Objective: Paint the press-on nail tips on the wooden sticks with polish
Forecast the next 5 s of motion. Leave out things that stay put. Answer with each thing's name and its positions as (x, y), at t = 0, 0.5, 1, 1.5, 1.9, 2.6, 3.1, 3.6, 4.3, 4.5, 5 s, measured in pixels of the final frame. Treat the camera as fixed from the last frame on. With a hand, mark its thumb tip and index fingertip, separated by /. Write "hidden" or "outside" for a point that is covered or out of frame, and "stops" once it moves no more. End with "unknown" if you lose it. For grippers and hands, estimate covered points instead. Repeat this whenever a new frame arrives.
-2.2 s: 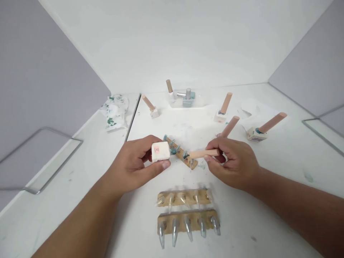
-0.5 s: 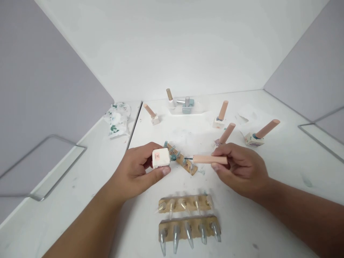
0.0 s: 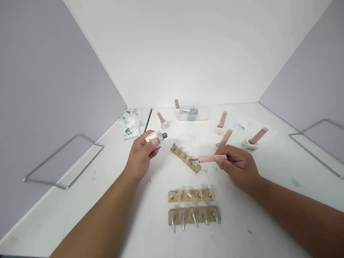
white square bottle of teal polish: (156, 138) (172, 151) (180, 156) (182, 159) (187, 165) (180, 159) (179, 159) (178, 159) stops
peach polish cap with brush: (212, 158) (225, 154) (216, 157) (214, 160) (209, 165) (218, 158) (216, 172) (214, 170) (215, 167) (216, 165) (217, 160)
left hand: (158, 139)/(158, 143) (177, 156)/(176, 156) (184, 163)/(187, 150) (186, 167)/(187, 154) (189, 174)/(190, 160) (181, 167)/(183, 154) (180, 165)/(181, 153) (179, 165)/(181, 152) (178, 165)/(181, 152) (179, 165)/(180, 152) (176, 164)/(178, 151)
right hand: (215, 156)/(216, 162) (235, 154)/(228, 152) (222, 155)/(218, 157) (217, 160)/(216, 161) (213, 164)/(213, 168) (221, 157)/(230, 166) (219, 169)/(228, 176) (217, 169)/(224, 174) (218, 166)/(225, 171) (220, 164)/(225, 169) (223, 161)/(225, 164)

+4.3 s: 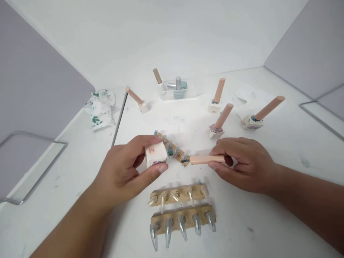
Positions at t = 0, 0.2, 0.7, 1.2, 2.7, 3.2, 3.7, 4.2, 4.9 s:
peach polish cap with brush: (208, 160) (210, 157) (210, 150) (211, 150) (205, 150) (205, 152) (202, 160) (202, 158) (200, 161)
left hand: (158, 163)/(160, 145) (159, 163)/(160, 145) (156, 161)/(157, 143) (156, 160)/(158, 143) (161, 163)/(163, 145) (161, 164)/(161, 146) (162, 170)/(161, 149) stops
right hand: (213, 158)/(221, 164) (215, 155)/(222, 161) (218, 150)/(222, 154) (219, 150)/(221, 153) (211, 152)/(210, 150) (217, 153)/(210, 159) (216, 158)/(206, 167) (214, 158)/(200, 165) (214, 161)/(196, 167)

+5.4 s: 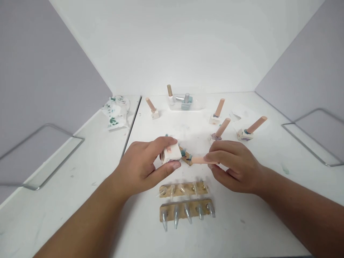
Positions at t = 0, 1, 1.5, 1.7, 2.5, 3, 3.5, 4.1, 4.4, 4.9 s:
peach polish cap with brush: (205, 160) (205, 160) (209, 160) (208, 159) (210, 152) (213, 150) (214, 154) (211, 157) (211, 153) (214, 160)
right hand: (215, 162)/(206, 165) (209, 159)/(213, 161) (212, 158)/(219, 163) (211, 156)/(218, 162) (213, 149)/(224, 157) (217, 148)/(226, 155) (217, 152)/(225, 158) (215, 154)/(223, 161) (216, 152)/(223, 158) (218, 158)/(231, 167)

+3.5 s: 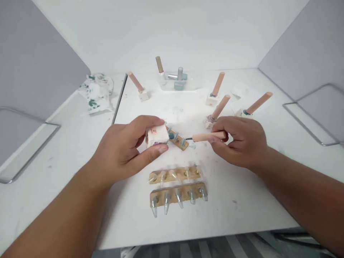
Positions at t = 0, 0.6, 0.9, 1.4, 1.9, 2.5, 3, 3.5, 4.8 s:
white square bottle of teal polish: (158, 135) (156, 135) (157, 136) (156, 135) (154, 133) (132, 116) (129, 115) (124, 121) (157, 145)
peach polish cap with brush: (208, 137) (205, 140) (205, 136) (208, 144) (206, 140) (213, 152) (207, 144) (204, 140) (216, 143)
left hand: (159, 146)/(161, 127) (159, 146)/(161, 126) (158, 145)/(161, 126) (158, 144)/(160, 126) (154, 141)/(157, 124) (137, 119)/(136, 109) (128, 107)/(134, 108) (117, 114)/(136, 111) (161, 161)/(160, 142)
right hand: (212, 134)/(221, 141) (210, 137)/(218, 145) (211, 135)/(219, 141) (213, 141)/(226, 150) (211, 139)/(220, 146) (218, 150)/(229, 158) (213, 141)/(211, 147) (211, 138)/(203, 143) (223, 140)/(220, 140)

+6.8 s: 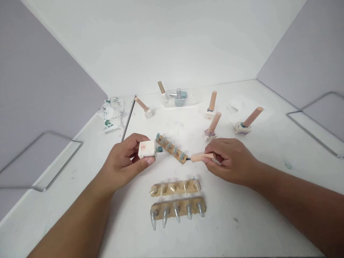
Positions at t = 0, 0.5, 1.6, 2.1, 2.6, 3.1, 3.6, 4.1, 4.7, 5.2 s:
white square bottle of teal polish: (148, 149) (148, 148) (135, 140) (128, 135) (131, 128) (145, 130) (146, 134) (145, 134) (144, 135) (148, 132)
peach polish cap with brush: (203, 157) (203, 152) (211, 154) (210, 149) (207, 150) (172, 106) (139, 110) (138, 120) (142, 124) (142, 120)
left hand: (152, 157)/(149, 149) (151, 157)/(148, 148) (139, 145)/(139, 139) (130, 138)/(131, 134) (132, 132)/(133, 130) (141, 131)/(143, 126) (147, 138)/(145, 138) (148, 140)/(144, 140) (148, 140)/(142, 142) (147, 134)/(145, 132)
right hand: (208, 155)/(215, 160) (209, 152)/(213, 157) (216, 151)/(218, 157) (217, 149)/(216, 147) (215, 151)/(213, 149) (178, 105)/(180, 112) (143, 109)/(143, 115) (141, 114)/(143, 120) (143, 121)/(144, 125) (127, 112)/(128, 101)

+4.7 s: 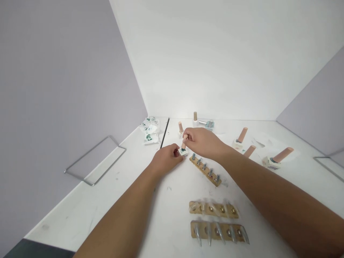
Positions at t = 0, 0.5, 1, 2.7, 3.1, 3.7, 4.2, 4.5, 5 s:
wooden strip with clear nail tips: (213, 209) (213, 209) (213, 209) (214, 208) (216, 207) (210, 204) (210, 201) stops
left hand: (184, 157)/(178, 157) (181, 151)/(177, 149) (181, 193)/(178, 184) (190, 209)/(189, 206) (186, 206)/(189, 203) (184, 202)/(185, 200) (184, 200)/(185, 196) stops
right hand: (188, 140)/(187, 144) (185, 132)/(183, 124) unknown

